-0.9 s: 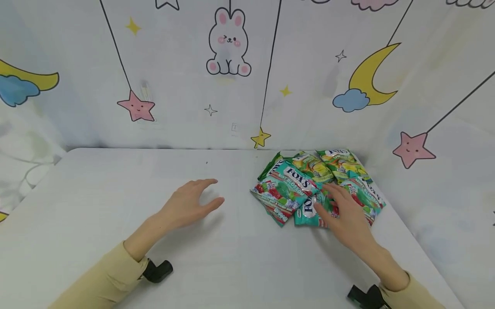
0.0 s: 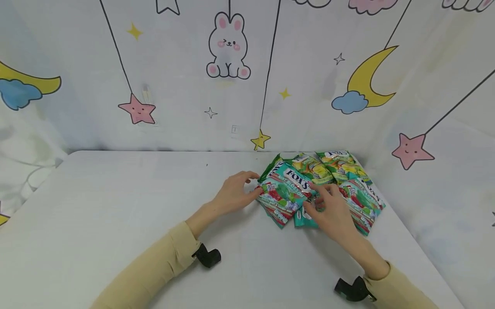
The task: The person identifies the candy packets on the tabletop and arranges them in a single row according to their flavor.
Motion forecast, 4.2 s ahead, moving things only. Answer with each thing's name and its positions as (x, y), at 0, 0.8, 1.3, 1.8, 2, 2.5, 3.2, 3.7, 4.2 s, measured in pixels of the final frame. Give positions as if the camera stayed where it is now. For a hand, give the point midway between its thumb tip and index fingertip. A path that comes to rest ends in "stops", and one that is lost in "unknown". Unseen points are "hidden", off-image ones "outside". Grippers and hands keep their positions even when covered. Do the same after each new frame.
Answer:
left hand: (262, 184) (272, 184) (272, 183) (273, 183) (273, 183) (272, 183) (271, 184) (270, 186) (265, 191)
right hand: (309, 196) (303, 201) (300, 202) (295, 204) stops

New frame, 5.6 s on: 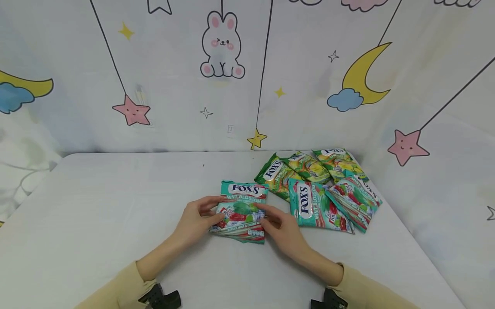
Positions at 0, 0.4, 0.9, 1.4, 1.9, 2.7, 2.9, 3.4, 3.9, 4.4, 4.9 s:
teal Fox's mint candy packet: (241, 211) (229, 211) (219, 209) (209, 207) (195, 201) (174, 196) (167, 195) (153, 191) (137, 190) (122, 190) (121, 190)
left hand: (227, 208) (214, 208) (203, 208) (191, 205) (177, 199) (155, 193) (148, 192) (131, 189) (111, 188) (95, 189) (93, 188)
right hand: (259, 214) (247, 213) (237, 210) (226, 207) (213, 201) (192, 194) (187, 193) (173, 192) (155, 193) (138, 197) (139, 198)

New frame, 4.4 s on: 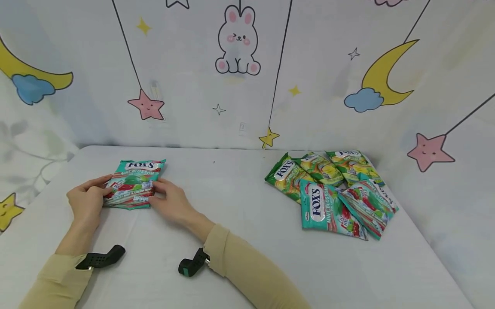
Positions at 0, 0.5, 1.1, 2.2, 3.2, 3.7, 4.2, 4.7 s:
left hand: (109, 181) (107, 180) (105, 179) (107, 181) (111, 179) (144, 180) (184, 187) (231, 206)
right hand: (150, 191) (151, 192) (152, 193) (170, 201) (196, 204) (213, 203) (233, 202) (257, 201)

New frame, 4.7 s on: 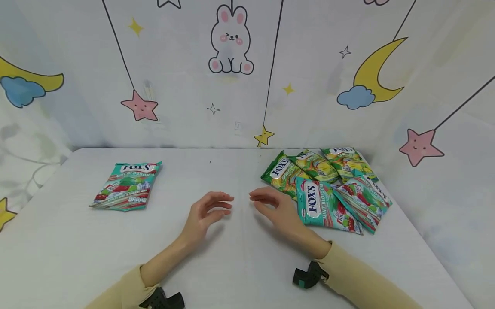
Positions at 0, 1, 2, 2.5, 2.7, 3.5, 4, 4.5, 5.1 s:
teal Fox's mint candy packet: (326, 205) (326, 205) (325, 206) (325, 206) (325, 206) (321, 208) (318, 209) (313, 210) (311, 210)
teal Fox's mint candy packet: (364, 202) (364, 202) (379, 202) (383, 204) stops
left hand: (227, 205) (315, 237) (334, 238) (333, 237) (331, 237) (320, 227) (312, 218) (304, 211) (301, 208)
right hand: (254, 200) (312, 184) (320, 182) stops

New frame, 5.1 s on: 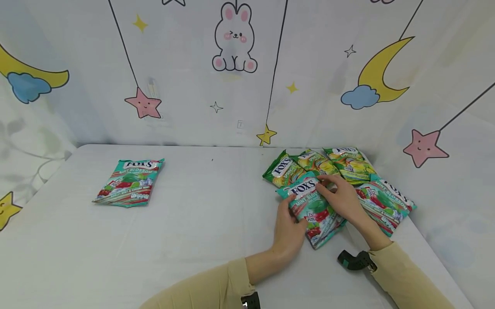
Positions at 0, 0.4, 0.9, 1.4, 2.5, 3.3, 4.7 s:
teal Fox's mint candy packet: (312, 209) (311, 208) (305, 205) (302, 203) (294, 196) (289, 194) (269, 195)
left hand: (303, 207) (299, 204) (292, 196) (289, 195) (280, 187) (277, 185) (257, 185)
right hand: (319, 182) (319, 181) (318, 181) (316, 183) (309, 183) (302, 182) (283, 185)

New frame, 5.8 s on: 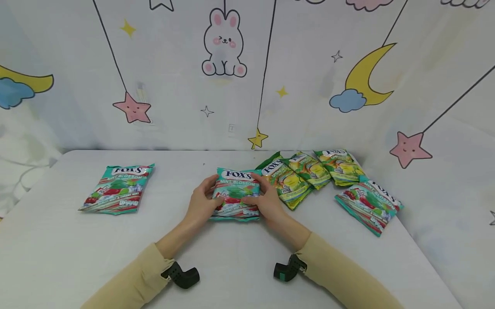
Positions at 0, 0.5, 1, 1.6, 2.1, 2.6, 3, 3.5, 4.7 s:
teal Fox's mint candy packet: (121, 189) (121, 189) (121, 189) (121, 189) (121, 189) (121, 189) (105, 188) (95, 189) (95, 189)
teal Fox's mint candy packet: (237, 195) (228, 194) (220, 193) (206, 191) (187, 189) (169, 187) (160, 185) (151, 183) (153, 184)
left hand: (222, 187) (212, 187) (203, 187) (187, 185) (168, 183) (148, 183) (137, 181) (128, 181) (128, 180)
right hand: (248, 185) (238, 183) (230, 182) (216, 180) (203, 178) (187, 178) (178, 178) (169, 176) (170, 179)

